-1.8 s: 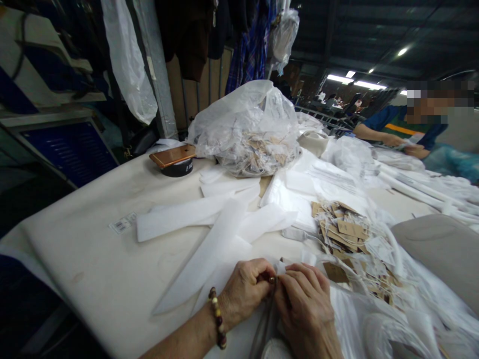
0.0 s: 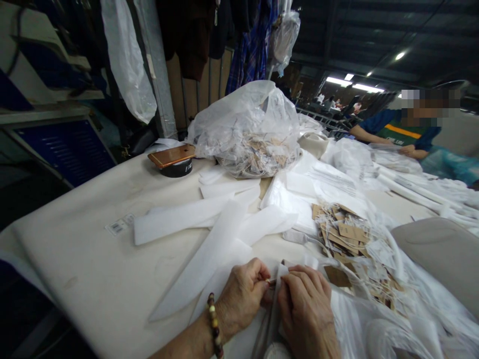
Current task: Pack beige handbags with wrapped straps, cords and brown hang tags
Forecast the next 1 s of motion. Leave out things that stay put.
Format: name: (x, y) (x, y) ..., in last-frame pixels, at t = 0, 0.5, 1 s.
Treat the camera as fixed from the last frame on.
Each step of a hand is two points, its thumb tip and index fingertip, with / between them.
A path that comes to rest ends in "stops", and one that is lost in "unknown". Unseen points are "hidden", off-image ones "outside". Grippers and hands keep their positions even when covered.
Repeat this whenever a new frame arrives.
beige handbag with wrapped straps: (337, 334) (331, 328) outside
left hand: (268, 285)/(270, 285) (263, 264)/(267, 266) (258, 266)/(265, 257)

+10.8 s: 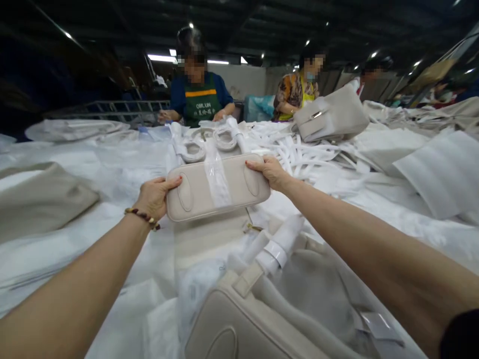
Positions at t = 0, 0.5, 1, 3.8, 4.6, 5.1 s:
beige handbag with wrapped straps: (218, 183) (224, 195) stops
beige handbag with wrapped straps: (262, 314) (262, 314) outside hidden hidden hidden
left hand: (183, 183)/(181, 181) (222, 237)/(226, 237) (250, 336)/(244, 272) unknown
right hand: (244, 166)/(247, 166) (324, 180)/(318, 176) outside unknown

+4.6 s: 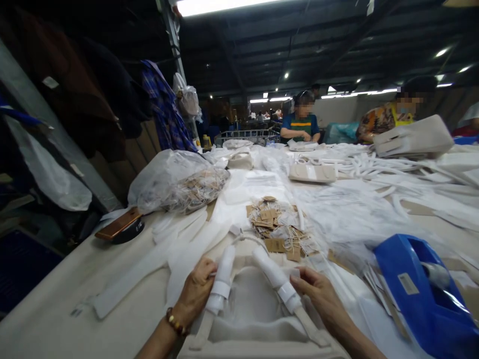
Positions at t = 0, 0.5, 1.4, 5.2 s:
beige handbag with wrapped straps: (254, 324) (252, 299) (261, 348) (263, 338)
left hand: (218, 276)/(220, 282) (218, 269)/(219, 276) (232, 304)/(229, 298) (221, 346)/(223, 321)
right hand: (292, 275)/(289, 277) (284, 267)/(283, 272) (280, 295)/(286, 289) (293, 319)/(294, 328)

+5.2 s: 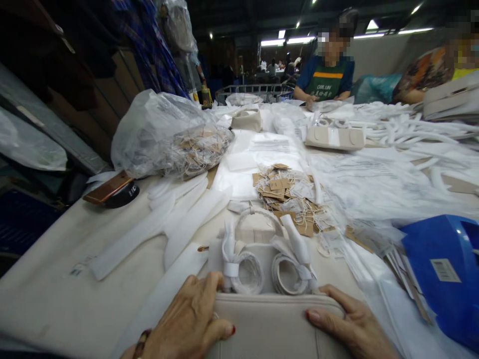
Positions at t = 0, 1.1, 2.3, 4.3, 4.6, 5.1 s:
beige handbag with wrapped straps: (269, 319) (274, 336) (264, 338) hidden (269, 284) (272, 280)
left hand: (222, 320)/(224, 296) (278, 271)/(275, 281) (267, 278)/(281, 282) unknown
right hand: (309, 308)/(305, 311) (303, 305)/(299, 298) (304, 305)/(310, 302) outside outside (373, 261)/(361, 263)

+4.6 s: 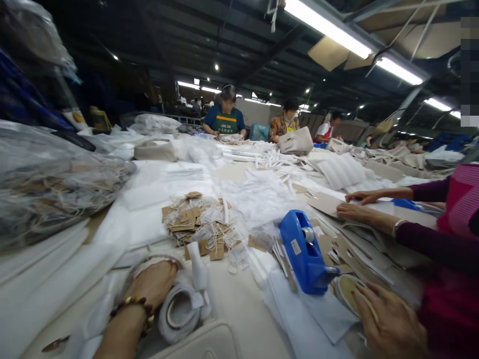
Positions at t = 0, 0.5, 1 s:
thin translucent white wrapping sheet: (262, 268) (262, 268) (252, 265)
right hand: (353, 304)/(347, 294) (264, 258)/(260, 263) (249, 278)/(259, 275)

